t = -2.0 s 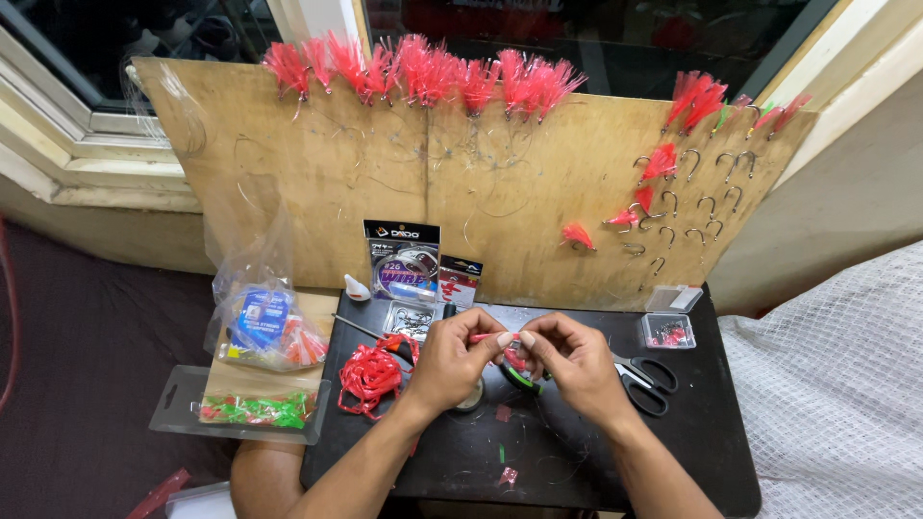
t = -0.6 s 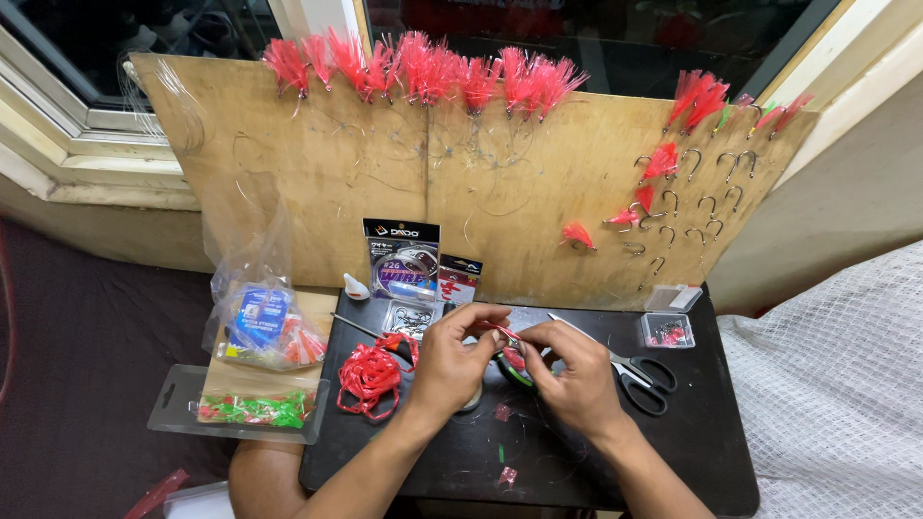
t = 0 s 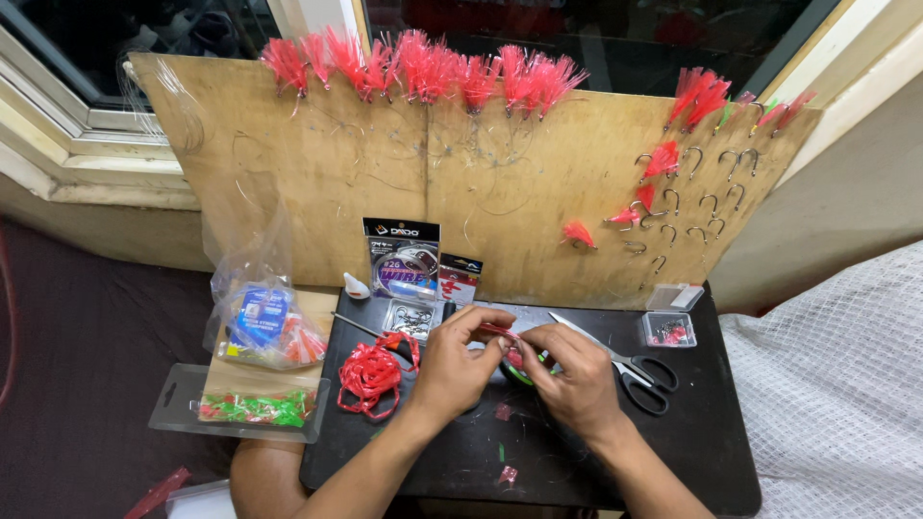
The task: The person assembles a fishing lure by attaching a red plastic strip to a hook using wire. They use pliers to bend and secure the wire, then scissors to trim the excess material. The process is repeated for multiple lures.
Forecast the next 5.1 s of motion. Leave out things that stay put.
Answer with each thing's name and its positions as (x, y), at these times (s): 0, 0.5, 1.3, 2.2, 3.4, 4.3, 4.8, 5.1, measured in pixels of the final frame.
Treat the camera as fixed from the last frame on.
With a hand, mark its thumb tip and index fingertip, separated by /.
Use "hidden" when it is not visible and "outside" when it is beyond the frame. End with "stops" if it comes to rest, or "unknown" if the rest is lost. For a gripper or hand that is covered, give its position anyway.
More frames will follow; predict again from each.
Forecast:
hook with red plastic strip: (503, 333) (500, 341) (506, 346) (508, 348) (517, 348) (511, 344) stops
left hand: (506, 338)/(513, 323) (512, 345)/(511, 346) (511, 348)/(509, 348) (517, 350)/(512, 358) (521, 355)/(510, 354) (507, 342)/(500, 347) stops

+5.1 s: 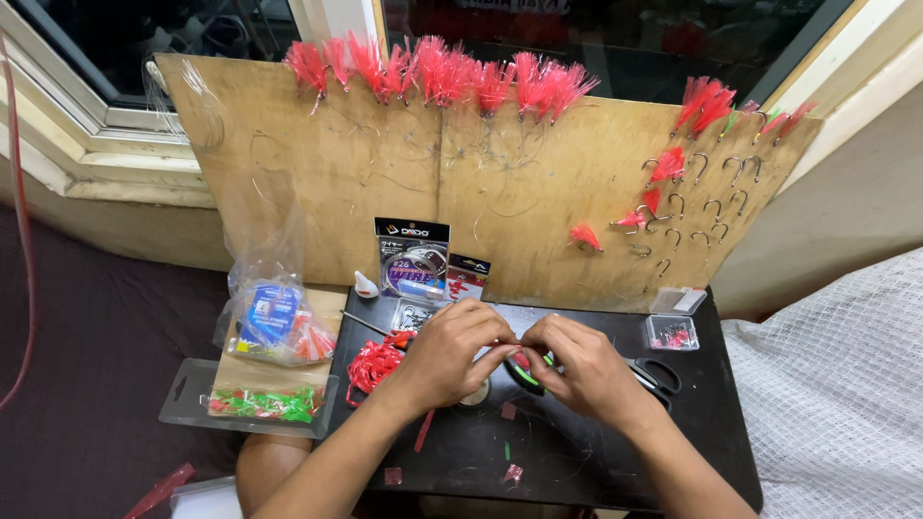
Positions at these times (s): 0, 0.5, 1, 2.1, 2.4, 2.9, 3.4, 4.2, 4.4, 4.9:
right hand: (522, 349)/(523, 347) (529, 330)/(522, 345) (537, 328)/(512, 346) (530, 348)/(527, 347) (531, 355)/(524, 355) (521, 356)/(520, 347) (530, 351)/(525, 350) (528, 344)/(524, 346) (526, 342)/(519, 342) (533, 336)/(525, 337)

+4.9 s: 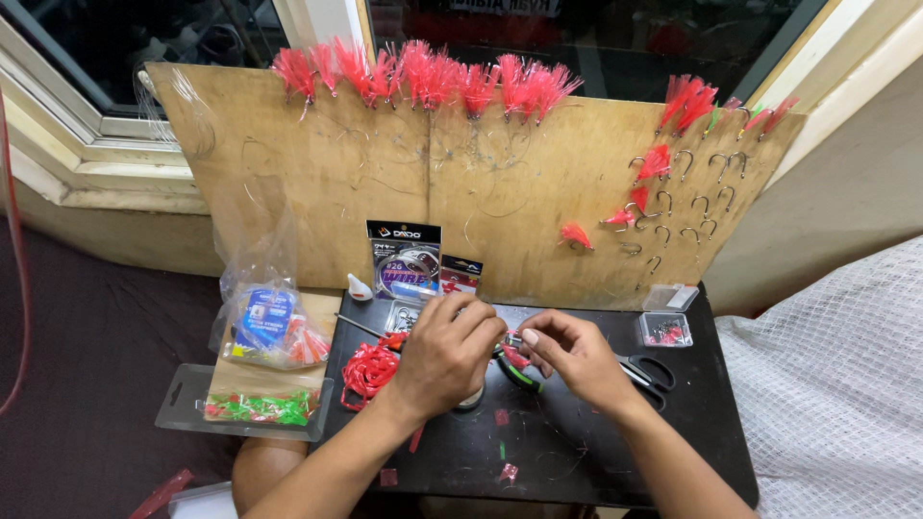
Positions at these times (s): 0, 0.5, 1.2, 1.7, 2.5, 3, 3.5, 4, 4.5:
hook with red plastic strip: (509, 339) (504, 338) (482, 363) (494, 475) (390, 375) (396, 341) (393, 286) (524, 324) (498, 292)
left hand: (503, 331)/(501, 330) (503, 332)/(501, 333) (483, 363)/(484, 367) (491, 477)/(489, 477) (371, 365)/(373, 364) (385, 348)/(389, 344) (397, 298)/(394, 300) (537, 326)/(538, 324) (495, 291)/(498, 294)
right hand: (525, 335)/(518, 337) (514, 333)/(510, 337) (520, 411)/(519, 408) (545, 411)/(533, 393) (593, 361)/(585, 355) (624, 319)/(610, 316) (570, 319)/(564, 323) (543, 334)/(540, 337) (567, 339)/(550, 323)

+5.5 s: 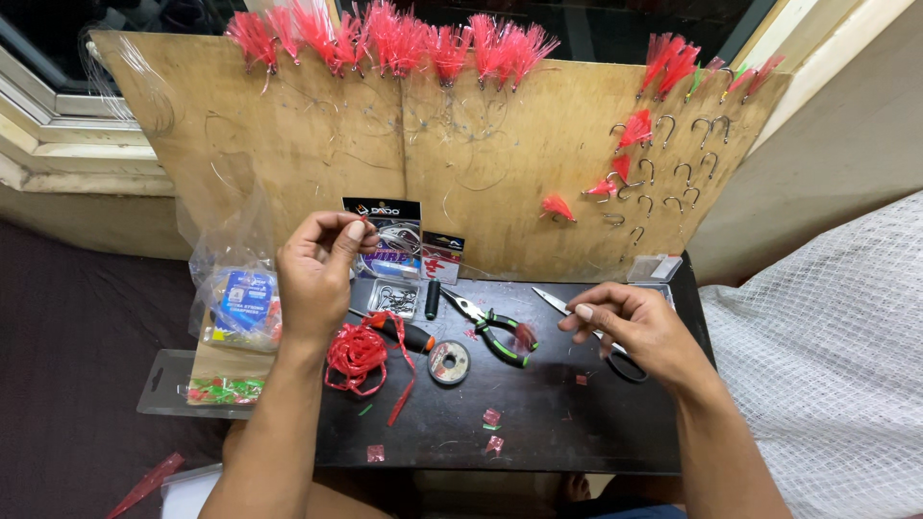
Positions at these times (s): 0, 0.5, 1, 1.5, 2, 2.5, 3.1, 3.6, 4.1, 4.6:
hook with red plastic strip: (361, 222) (350, 220) (368, 225) (363, 221) (360, 220) (361, 222) (446, 287) (491, 294) stops
fishing line with red tufted lure: (524, 337) (521, 338) (539, 328) (526, 313) (531, 314) (542, 326) (574, 351) (551, 365) hidden hidden
left hand: (356, 224)/(361, 223) (346, 224)/(349, 222) (365, 227)/(368, 228) (360, 223)/(364, 227) (357, 223)/(360, 226) (358, 225)/(362, 228) (447, 289)/(447, 295) (494, 292)/(497, 292) (498, 294)/(507, 296) (497, 298)/(506, 302)
right hand: (580, 311)/(569, 307) (628, 296)/(622, 307) (683, 282)/(675, 301) (700, 271)/(684, 291) (704, 269)/(688, 289) (701, 268)/(684, 289) (701, 255)/(704, 287) (526, 304)/(524, 295) (530, 309)/(531, 315) (532, 312)/(531, 325)

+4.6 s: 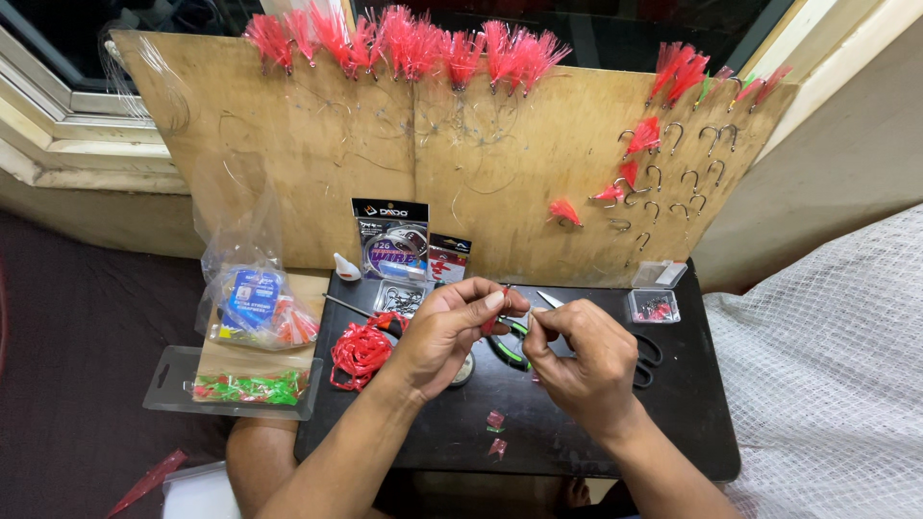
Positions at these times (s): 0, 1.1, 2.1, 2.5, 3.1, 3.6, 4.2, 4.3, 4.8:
hook with red plastic strip: (503, 293) (513, 324) (506, 325) (500, 339) (522, 353) (521, 354) (525, 357) (524, 357) (526, 342)
fishing line with red tufted lure: hidden (544, 383) (545, 388) (518, 369) (528, 377) (516, 389) (518, 390) (517, 388) (518, 380)
left hand: (502, 299)/(511, 303) (511, 327)/(510, 321) (448, 298)/(447, 302) (460, 325)/(470, 285) (522, 360)/(519, 350) (522, 356)/(510, 359) (522, 365)/(516, 356) (521, 365)/(515, 358) (526, 350)/(522, 352)
right hand: (537, 313)/(536, 326) (521, 324)/(519, 322) (541, 327)/(536, 327) (524, 343)/(520, 339) (536, 352)/(528, 350) (526, 361)/(527, 350) (536, 355)/(532, 358) (536, 355)/(532, 357) (546, 345)/(534, 344)

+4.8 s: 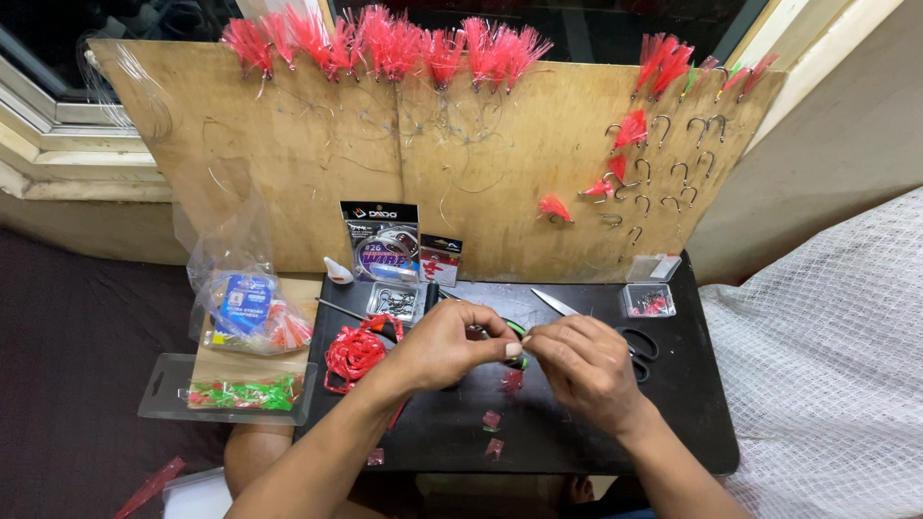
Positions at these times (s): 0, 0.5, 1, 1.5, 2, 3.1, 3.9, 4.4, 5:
hook with red plastic strip: (519, 342) (517, 336) (519, 323) (512, 315) (529, 335) (539, 358) (552, 363) (533, 334) (527, 335)
fishing line with red tufted lure: (512, 381) (511, 372) (512, 357) (512, 342) (525, 352) hidden (562, 409) hidden hidden
left hand: (520, 350)/(516, 352) (514, 342)/(518, 339) (528, 310)/(525, 313) (516, 311)/(515, 314) (531, 337)/(529, 338) (540, 361)/(535, 357) (552, 361)/(539, 361) (541, 330)/(531, 340) (535, 327)/(532, 330)
right hand: (538, 345)/(526, 344) (529, 331)/(525, 323) (503, 348)/(501, 348) (519, 366)/(517, 361) (568, 322)/(566, 325) (562, 324)/(561, 332) (534, 370)/(536, 379) (546, 348)/(549, 338) (527, 353)/(531, 346)

